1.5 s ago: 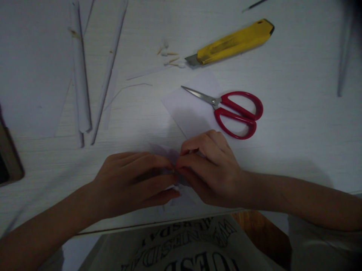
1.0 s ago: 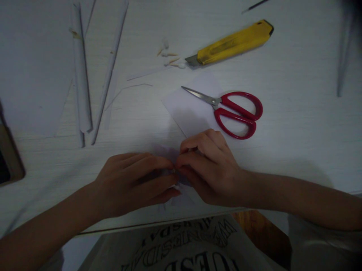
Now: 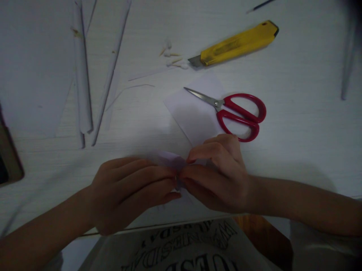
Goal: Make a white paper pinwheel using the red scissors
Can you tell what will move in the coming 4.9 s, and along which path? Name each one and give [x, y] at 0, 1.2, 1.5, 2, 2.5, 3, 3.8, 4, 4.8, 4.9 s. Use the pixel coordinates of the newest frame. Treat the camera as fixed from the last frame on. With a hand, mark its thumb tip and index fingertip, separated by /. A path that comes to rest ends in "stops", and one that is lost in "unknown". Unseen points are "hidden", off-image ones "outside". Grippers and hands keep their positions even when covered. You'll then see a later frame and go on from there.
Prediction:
white paper pinwheel head: [177, 173] [178, 171] [179, 166] [176, 179] [175, 171] [173, 173] [178, 174] [181, 169] [180, 174] [180, 173]
left hand: [170, 195]/[173, 186] [168, 190]/[177, 183] [165, 187]/[177, 178] [149, 210]/[128, 114] [168, 190]/[179, 169] [174, 188]/[182, 156] [162, 181]/[171, 180] [166, 175]/[172, 174] [170, 172]/[168, 194] [170, 172]/[168, 193]
right hand: [186, 176]/[186, 175] [193, 168]/[183, 165] [194, 172]/[185, 174] [197, 172]/[218, 152] [192, 182]/[214, 141] [186, 186]/[198, 181] [193, 184]/[207, 176] [197, 180]/[196, 180] [193, 179]/[189, 185] [194, 178]/[190, 183]

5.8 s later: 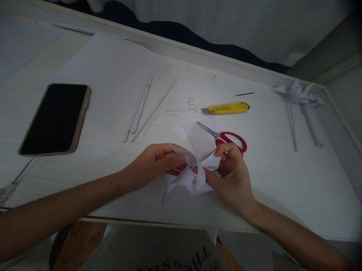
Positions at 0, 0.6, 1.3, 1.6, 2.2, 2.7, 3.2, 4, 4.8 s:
white paper pinwheel head: [193, 174] [192, 175] [191, 179] [188, 177] [185, 173] [182, 164] [181, 152] [183, 151] [178, 134]
left hand: [191, 163]/[194, 160] [185, 169]/[191, 160] [187, 166]/[191, 160] [183, 169]/[189, 158] [179, 168]/[182, 157] [174, 165]/[176, 151] [175, 160]/[170, 142] [176, 150]/[172, 134] [180, 137]/[168, 128]
right hand: [200, 171]/[217, 158] [199, 175]/[214, 151] [200, 178]/[215, 151] [196, 178]/[207, 143] [194, 173]/[195, 137] [190, 165]/[189, 128] [182, 151]/[198, 112] [197, 137]/[193, 148] [182, 183]/[186, 158]

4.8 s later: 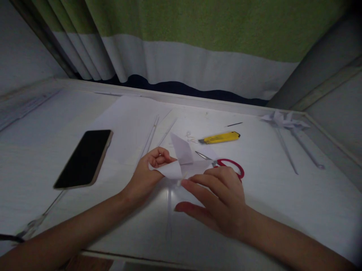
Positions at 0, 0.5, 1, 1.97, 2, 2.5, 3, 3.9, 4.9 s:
white paper pinwheel head: [177, 166] [180, 174] [182, 170] [184, 172] [184, 172] [185, 178] [184, 184] [188, 194] [189, 171]
left hand: [179, 168]/[170, 161] [181, 175]/[171, 165] [181, 181]/[179, 167] [179, 180]/[181, 170] [180, 180]/[182, 170] [181, 184]/[186, 171] [184, 197]/[188, 167] [182, 207]/[192, 185] [184, 179]/[184, 168]
right hand: [182, 209]/[184, 186] [183, 210]/[184, 189] [189, 198]/[185, 188] [187, 198]/[188, 191] [187, 198]/[188, 190] [191, 196]/[189, 188] [193, 196]/[193, 194] [191, 214]/[196, 184] [187, 185]/[185, 175]

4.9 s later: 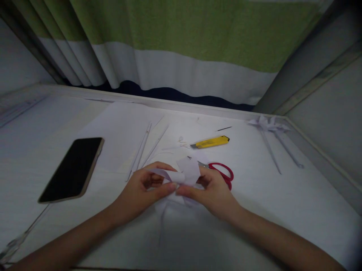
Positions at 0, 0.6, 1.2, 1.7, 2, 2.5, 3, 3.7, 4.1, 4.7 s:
white paper pinwheel head: [180, 178] [178, 173] [209, 145] [208, 143] [210, 121] [196, 153] [206, 159] [207, 161] [207, 161] [206, 171]
thin rolled paper stick: [154, 148] [154, 148] [154, 148] [149, 151] [159, 123] [187, 126] [195, 131] [198, 135] [190, 139] hidden
left hand: [175, 186]/[175, 175] [168, 170]/[172, 159] [154, 114]/[148, 114] [165, 124]/[164, 121] [174, 108]/[174, 111] [188, 125]/[201, 122] [193, 134]/[200, 126] [194, 138]/[200, 128] [190, 151]/[205, 134] [194, 183]/[213, 154]
right hand: [178, 192]/[176, 182] [178, 184]/[179, 178] [209, 143]/[207, 143] [207, 145]/[206, 142] [208, 127]/[209, 121] [210, 163]/[209, 139] [214, 172]/[215, 149] [216, 172]/[218, 152] [215, 172]/[219, 150] [218, 176]/[226, 158]

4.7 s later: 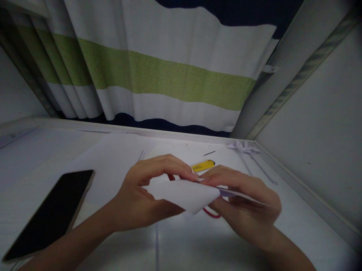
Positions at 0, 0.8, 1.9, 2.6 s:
white paper pinwheel head: [195, 195] [195, 192] [194, 170] [183, 145]
thin rolled paper stick: hidden hidden [156, 210] [166, 197]
left hand: [189, 206]/[198, 183] [190, 204]/[201, 187] [185, 177]/[179, 169] [171, 153]/[160, 147]
right hand: [204, 198]/[205, 185] [201, 194]/[200, 181] [198, 183]/[199, 158] [216, 136]/[198, 141]

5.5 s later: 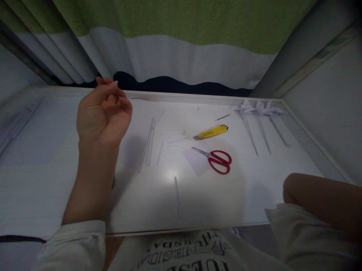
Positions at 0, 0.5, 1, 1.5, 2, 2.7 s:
thick rolled paper tube: [151, 142] [151, 142] [151, 142] [147, 145] [189, 157] [192, 163]
left hand: [119, 90]/[101, 80] [108, 84]/[87, 75] [161, 127]/[154, 125] [152, 128]/[150, 125] [191, 148]/[194, 146] [198, 148]/[194, 153]

